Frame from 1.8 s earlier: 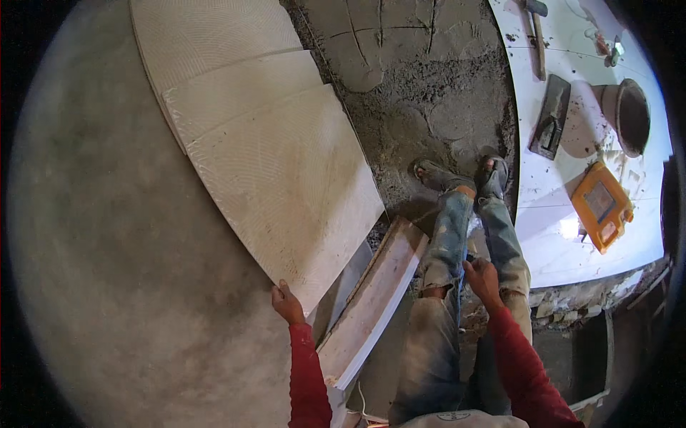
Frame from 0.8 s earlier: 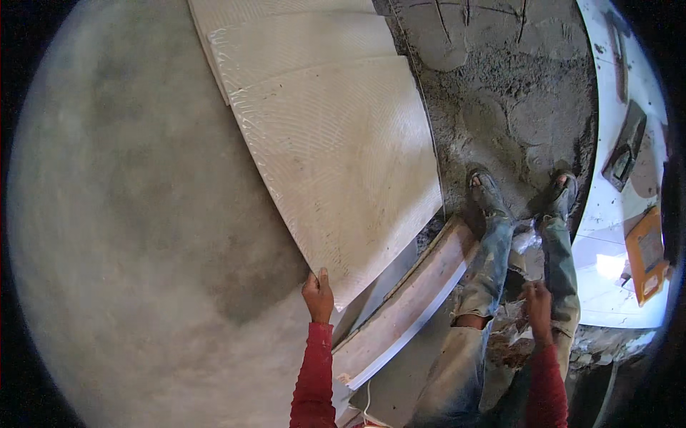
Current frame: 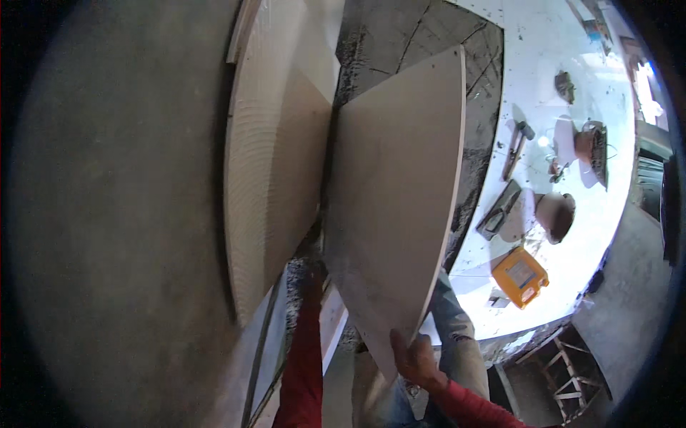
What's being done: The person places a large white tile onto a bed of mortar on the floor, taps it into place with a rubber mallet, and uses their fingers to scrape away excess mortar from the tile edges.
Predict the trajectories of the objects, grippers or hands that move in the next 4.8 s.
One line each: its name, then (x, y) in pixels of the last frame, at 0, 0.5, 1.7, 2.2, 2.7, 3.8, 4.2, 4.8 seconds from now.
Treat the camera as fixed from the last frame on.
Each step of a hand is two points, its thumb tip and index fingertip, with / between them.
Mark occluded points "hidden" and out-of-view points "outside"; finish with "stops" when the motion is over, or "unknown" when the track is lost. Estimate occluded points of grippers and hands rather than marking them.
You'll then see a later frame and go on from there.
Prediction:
large white marble-look tile: (394, 203) (425, 178) (434, 75) (425, 67) (426, 59) (425, 65) (435, 65) (429, 64)
left hand: (315, 273)/(309, 267) (321, 224)/(321, 224) (344, 68)/(336, 81) (336, 65)/(334, 76) (339, 62)/(337, 72) (342, 62)/(334, 72) (343, 57)/(338, 66) (326, 59)/(315, 62)
right hand: (395, 335)/(392, 332) (502, 246)/(495, 227) (509, 130)/(501, 139) (491, 120)/(485, 131) (497, 109)/(489, 118) (496, 115)/(493, 115) (499, 120)/(498, 128) (492, 124)/(493, 129)

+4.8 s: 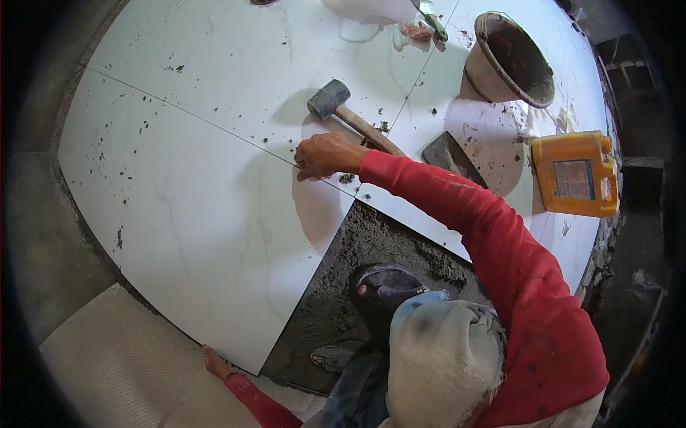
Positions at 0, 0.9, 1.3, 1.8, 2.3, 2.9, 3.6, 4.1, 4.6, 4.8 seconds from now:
rubber mallet with wooden handle: (348, 116) (348, 116) (348, 116) (345, 120) (219, 231) (178, 260) (152, 242) (156, 240) (154, 218) (143, 221)
left hand: (206, 346)/(211, 347) (212, 344)/(205, 354) (215, 332)/(201, 347) (223, 324)/(204, 337) (227, 307)/(201, 318) (226, 307)/(200, 320) (171, 265)/(149, 270) (166, 268)/(148, 269) stops
right hand: (306, 176)/(317, 172) (241, 231)/(232, 207) (185, 249)/(173, 211) (360, 141)/(375, 117) (262, 238)/(268, 226) (213, 262)/(219, 252) (191, 237)/(193, 224) (186, 241)/(190, 233) (182, 236)/(192, 227) (185, 234)/(192, 223)

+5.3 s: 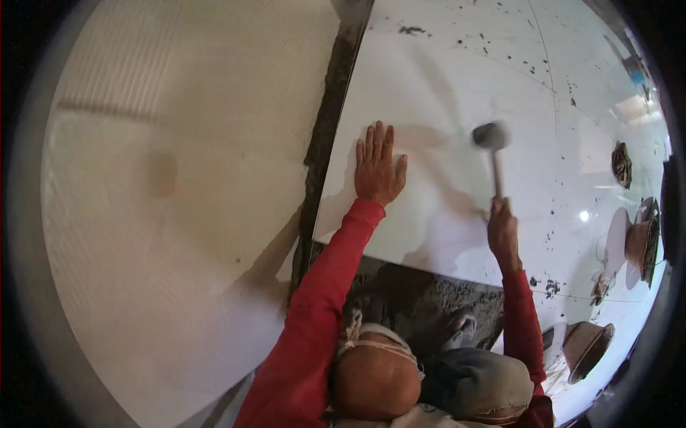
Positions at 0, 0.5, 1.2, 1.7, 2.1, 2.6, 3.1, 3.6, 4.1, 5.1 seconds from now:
rubber mallet with wooden handle: (495, 160) (537, 263) (515, 243) (541, 260) (520, 258) (526, 268) (535, 216) (517, 268) (519, 293) (507, 264)
left hand: (403, 157)/(388, 129) (396, 187)/(381, 158) (390, 183)/(380, 157) (400, 191)/(385, 162) (403, 193)/(386, 164) (405, 193)/(389, 164) (404, 197)/(388, 168) (409, 198)/(389, 167) (406, 193)/(388, 164) (405, 205)/(394, 172)
right hand: (498, 199)/(499, 203) (486, 264)/(489, 262) (493, 262)/(500, 266) (505, 272)/(510, 269) (488, 274)/(494, 278) (497, 280)/(500, 275) (493, 274)/(498, 271) (485, 294)/(492, 297) (489, 301)/(493, 298) (481, 291)/(485, 294)

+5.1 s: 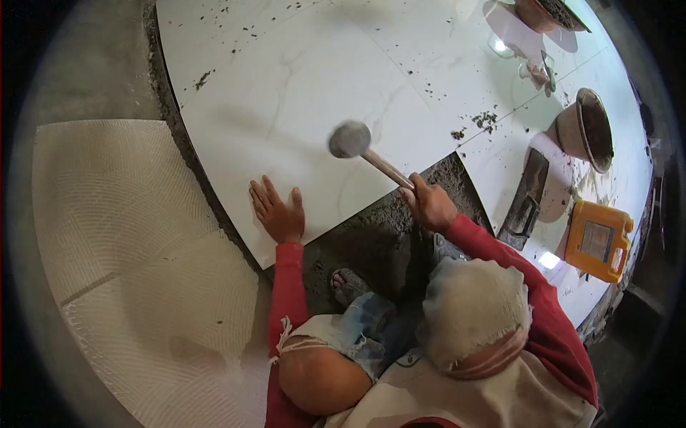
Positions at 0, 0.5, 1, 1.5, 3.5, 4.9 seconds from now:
rubber mallet with wooden handle: (369, 156) (342, 182) (299, 195) (325, 143) (401, 127) hidden
left hand: (292, 192)/(262, 180) (293, 198)/(268, 181) (286, 212)/(272, 191) (286, 209)/(273, 189) (302, 248)/(279, 236) (450, 401)/(445, 407)
right hand: (402, 191)/(412, 189) (383, 201)/(395, 193) (357, 217)/(364, 202) (365, 185)/(376, 176) (429, 161)/(436, 160) (300, 148)/(293, 143)

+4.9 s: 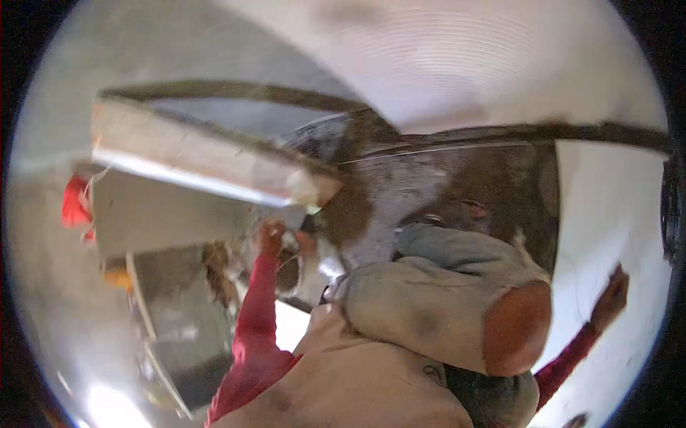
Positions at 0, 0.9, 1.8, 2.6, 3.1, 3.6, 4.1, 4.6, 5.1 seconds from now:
rubber mallet with wooden handle: hidden hidden (489, 411) (489, 411) (483, 413) (578, 335) (604, 328) (585, 272) (591, 324)
pointed metal trowel: (322, 253) (568, 212) (522, 347) (439, 358) (448, 337) stops
left hand: (281, 233)/(275, 223) (512, 307)/(535, 304) (482, 223)/(489, 218) (516, 199)/(535, 193) (595, 233)/(602, 227) (598, 234)/(616, 231) (602, 232)/(619, 228) (601, 223)/(616, 224) (600, 222)/(617, 226)
right hand: (617, 273)/(619, 264) (556, 237)/(550, 243) (495, 363)/(492, 369) (406, 356)/(399, 357) (463, 389)/(459, 394) (524, 348)/(518, 346) (546, 339)/(543, 331) (542, 293)/(536, 304) (550, 309)/(547, 311)

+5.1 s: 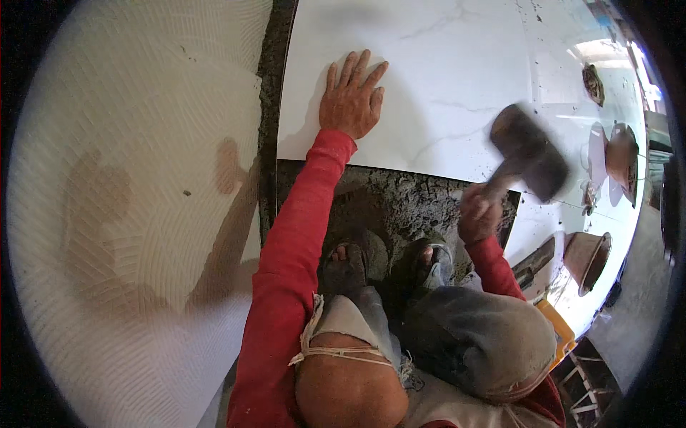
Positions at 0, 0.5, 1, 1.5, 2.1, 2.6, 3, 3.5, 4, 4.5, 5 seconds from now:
rubber mallet with wooden handle: (511, 171) (495, 112) (456, 150) (525, 123) (496, 106) (459, 69) (489, 124) (469, 69) (455, 68) (500, 40) outside
left hand: (380, 91)/(388, 64) (378, 92)/(380, 65) (378, 91)/(380, 63) (366, 85)/(343, 55) (347, 114)/(319, 87) unknown
right hand: (471, 192)/(473, 187) (482, 180)/(485, 178) (457, 194)/(464, 186) (478, 149)/(479, 143) (452, 139)/(456, 135) (463, 149)/(463, 150) (457, 153)/(460, 152) (463, 147)/(468, 149) (459, 124)/(462, 129) (459, 80)/(460, 79) (454, 65)/(461, 65)

